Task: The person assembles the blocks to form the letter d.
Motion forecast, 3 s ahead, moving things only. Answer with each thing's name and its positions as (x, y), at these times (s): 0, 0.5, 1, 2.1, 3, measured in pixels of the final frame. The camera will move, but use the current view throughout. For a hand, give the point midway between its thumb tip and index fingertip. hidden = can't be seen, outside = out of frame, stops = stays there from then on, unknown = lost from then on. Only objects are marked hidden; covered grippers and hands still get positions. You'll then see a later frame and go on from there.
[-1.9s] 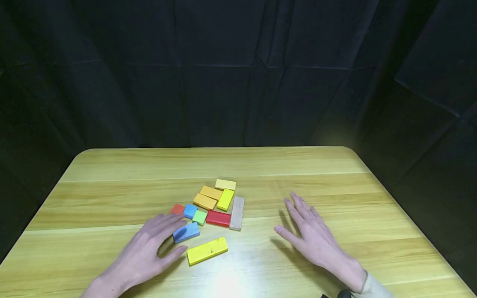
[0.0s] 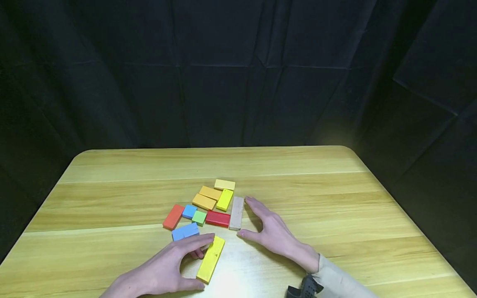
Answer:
long yellow block: (211, 259) (211, 259) (214, 262) (222, 264) (234, 263)
long plain wooden block: (236, 213) (236, 213) (237, 213) (239, 215) (247, 215)
left hand: (221, 254) (218, 252) (222, 253) (229, 256) (241, 256)

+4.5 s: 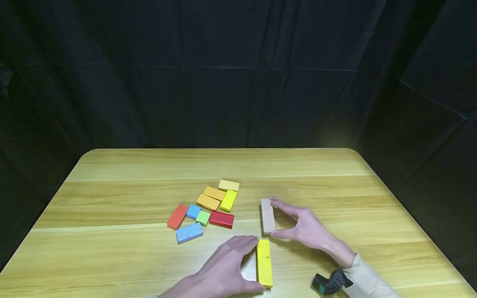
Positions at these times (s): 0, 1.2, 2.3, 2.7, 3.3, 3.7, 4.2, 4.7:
long yellow block: (265, 263) (279, 254) (283, 250) stops
long plain wooden block: (268, 216) (278, 213) stops
left hand: (269, 256) (284, 249) (288, 245) (289, 246) (288, 246) (289, 246) (278, 244) (253, 235)
right hand: (277, 213) (288, 210) unknown

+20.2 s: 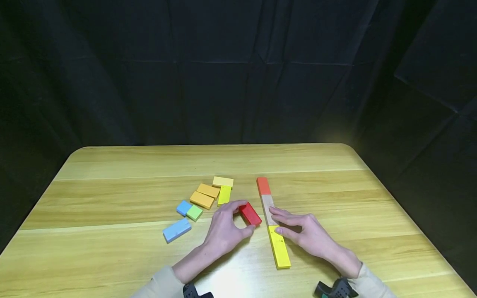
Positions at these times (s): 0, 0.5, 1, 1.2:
dark red block: (250, 214) (258, 204) (261, 192) (261, 188)
left hand: (259, 211) (267, 201) (268, 189) (268, 185)

